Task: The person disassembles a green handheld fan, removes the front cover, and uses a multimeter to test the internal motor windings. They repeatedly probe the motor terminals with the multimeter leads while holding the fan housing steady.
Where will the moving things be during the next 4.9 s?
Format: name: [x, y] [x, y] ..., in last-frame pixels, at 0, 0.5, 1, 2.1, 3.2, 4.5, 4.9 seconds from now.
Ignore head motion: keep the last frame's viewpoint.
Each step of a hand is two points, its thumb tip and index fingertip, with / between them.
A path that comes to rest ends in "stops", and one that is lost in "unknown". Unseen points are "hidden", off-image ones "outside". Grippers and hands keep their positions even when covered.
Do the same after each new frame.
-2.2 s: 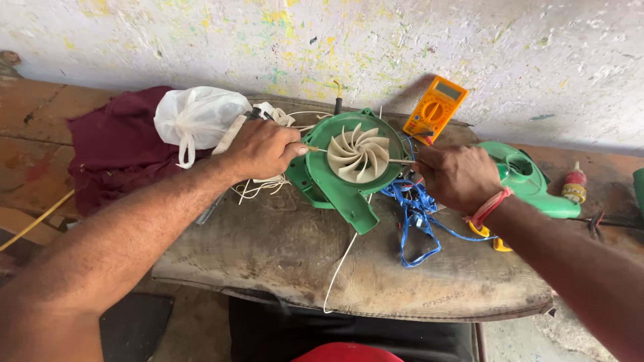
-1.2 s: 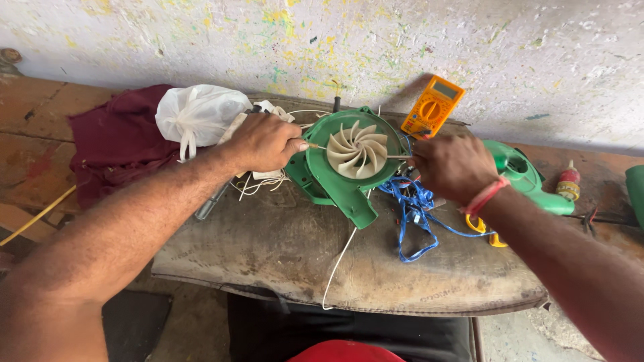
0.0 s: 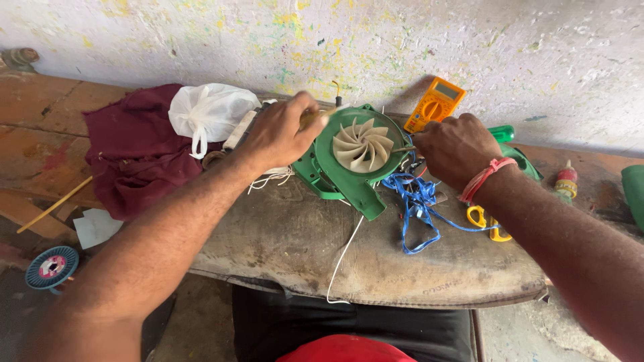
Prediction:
small yellow screwdriver: [312, 117] [310, 139] [312, 138] [312, 139] [311, 140] [375, 152] [338, 126]
green-handled screwdriver: [458, 140] [457, 140] [461, 141] [449, 157] [447, 159] [458, 150] [459, 144]
left hand: [327, 124]/[317, 125] [311, 145]/[304, 137] [309, 146]/[307, 133] [311, 142]/[296, 140] [311, 144]/[297, 142] [390, 164]/[366, 148] [353, 141]/[340, 122]
right hand: [429, 149]/[430, 153] [425, 150]/[429, 152] [426, 152]/[433, 151] [415, 158]/[421, 159] [412, 156]/[421, 154] [432, 158]/[426, 152] [435, 155]/[429, 152]

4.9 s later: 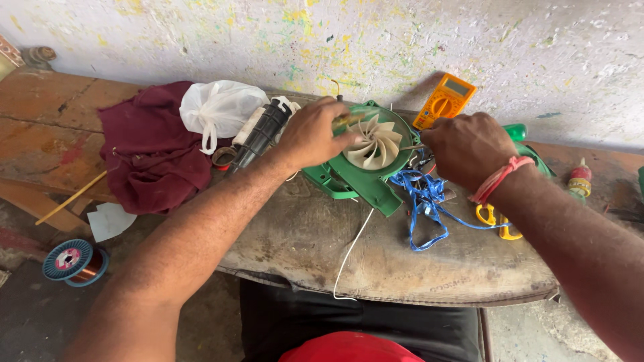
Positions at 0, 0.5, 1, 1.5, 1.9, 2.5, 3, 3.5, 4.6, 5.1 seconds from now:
small yellow screwdriver: [344, 122] [342, 128] [332, 125] [316, 136] [317, 136] [319, 136] [317, 136] [318, 137] [323, 138] [353, 147]
green-handled screwdriver: [466, 140] [466, 141] [464, 133] [462, 131] [461, 127] [463, 133] [459, 136] [453, 145] [462, 137] [463, 139]
left hand: [360, 136]/[347, 118] [355, 146]/[347, 123] [341, 132]/[330, 120] [315, 139]/[302, 137] [315, 144]/[308, 132] [320, 142]/[303, 137] [317, 143]/[301, 140] [317, 143]/[303, 142] [320, 143]/[308, 136] [356, 163]/[356, 121]
right hand: [442, 151]/[435, 147] [434, 147]/[431, 148] [430, 152]/[430, 140] [425, 147]/[443, 138] [427, 145]/[443, 136] [427, 143]/[446, 140] [424, 144]/[442, 144] [422, 147]/[441, 152] [426, 146]/[438, 146] [439, 149]/[439, 147]

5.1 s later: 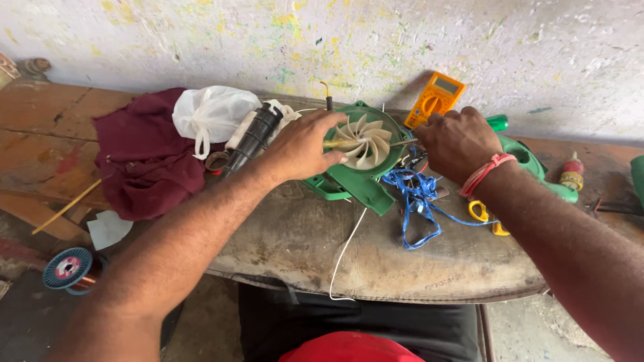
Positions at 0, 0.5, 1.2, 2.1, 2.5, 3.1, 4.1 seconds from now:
green blower body with white impeller: [354, 157] [350, 153] [358, 157] [359, 145] [352, 132] stops
small yellow screwdriver: [340, 145] [271, 110] hidden [285, 154] stops
green-handled screwdriver: [453, 132] [453, 185] [467, 194] stops
left hand: [346, 160]/[344, 118] [292, 118]/[281, 107] [364, 162]/[347, 115] [368, 168]/[389, 119] [361, 150]/[381, 110] [359, 153]/[369, 106] [367, 156]/[357, 105]
right hand: [429, 142]/[429, 141] [446, 177]/[449, 167] [423, 217]/[429, 202] [400, 169]/[391, 149] [389, 151]/[382, 131] [386, 145]/[382, 137] [386, 146]/[382, 146]

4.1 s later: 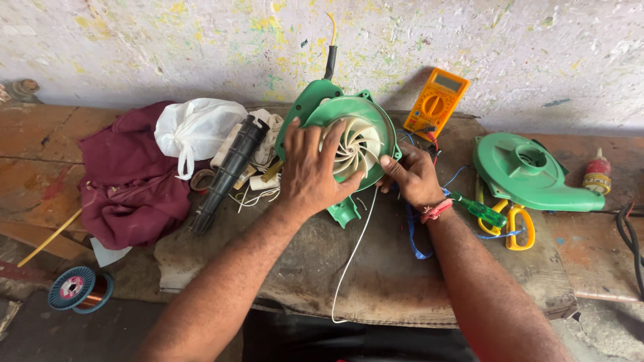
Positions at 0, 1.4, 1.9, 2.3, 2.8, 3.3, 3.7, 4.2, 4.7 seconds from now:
green-handled screwdriver: [473, 207] [473, 207] [473, 207] [473, 207] [473, 207] [473, 207] [473, 207] [459, 197] [452, 187]
left hand: [360, 172]/[343, 119] [349, 180]/[317, 131] [347, 178]/[317, 132] [347, 178]/[317, 132] [347, 178]/[317, 135] [347, 178]/[316, 137] [350, 178]/[326, 136] stops
right hand: [381, 158]/[378, 157] [384, 157]/[376, 159] [381, 158]/[379, 162] [381, 163]/[382, 164] [457, 150]/[434, 134] [419, 151]/[413, 158] [406, 158]/[411, 161] [450, 193]/[450, 183] [451, 198]/[449, 182]

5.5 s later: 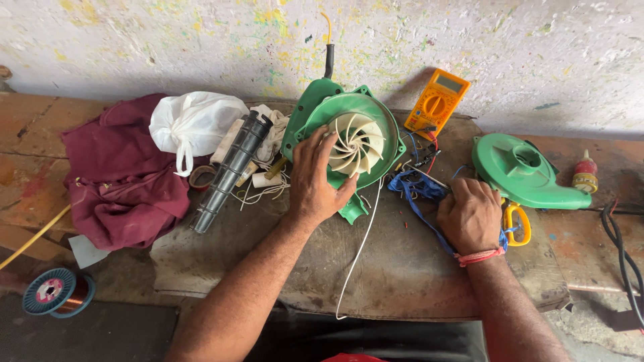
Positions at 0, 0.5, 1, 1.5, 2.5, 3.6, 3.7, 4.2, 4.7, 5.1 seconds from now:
green blower body with white impeller: [343, 142] [341, 144] [341, 144] [341, 146] [354, 167] [351, 161] stops
small yellow screwdriver: [276, 168] [276, 168] [276, 168] [276, 168] [276, 168] [276, 168] [276, 168] [276, 168] [284, 167] [305, 127]
green-handled screwdriver: [458, 193] [460, 191] [457, 188] [460, 199] [458, 198] [470, 134] [464, 131] [451, 131] stops
left hand: [353, 174]/[333, 131] [352, 175]/[332, 132] [354, 180]/[356, 113] [353, 157]/[357, 85] [355, 149]/[378, 121] [367, 138]/[362, 101] [368, 139]/[363, 101] [291, 95]/[289, 86] [277, 160]/[278, 148] [286, 141]/[293, 127]
right hand: [451, 194]/[451, 185] [453, 195]/[453, 180] [451, 196]/[447, 170] [442, 193]/[447, 180] [445, 190]/[448, 182] [444, 142]/[429, 134] [433, 137]/[426, 135] [423, 139]/[412, 135] [423, 137]/[419, 135] [424, 140]/[421, 136]

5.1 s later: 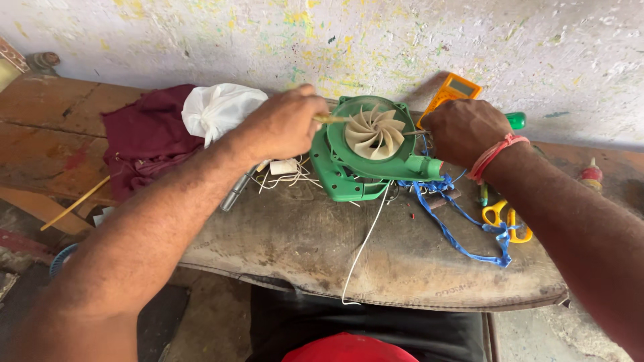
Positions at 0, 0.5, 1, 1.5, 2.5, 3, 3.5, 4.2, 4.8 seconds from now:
small yellow screwdriver: [326, 119] [318, 124] [321, 124] [323, 125] [322, 125] [323, 127] [322, 125] [324, 119] [360, 148]
green-handled screwdriver: [467, 127] [465, 121] [466, 122] [469, 132] [464, 142] [461, 143] [460, 144] [470, 126] [464, 125]
left hand: [307, 132]/[314, 119] [303, 131]/[316, 123] [311, 131]/[309, 125] [318, 128]/[310, 129] [318, 128]/[306, 128] [317, 128]/[307, 127] [317, 127]/[307, 127] [307, 120]/[296, 113] [373, 169]/[355, 122]
right hand: [437, 139]/[434, 135] [438, 134]/[430, 130] [434, 132]/[432, 127] [435, 140]/[439, 140] [431, 147]/[441, 147] [429, 147]/[438, 146] [428, 148]/[436, 143] [439, 135]/[431, 131] [431, 138]/[421, 133]

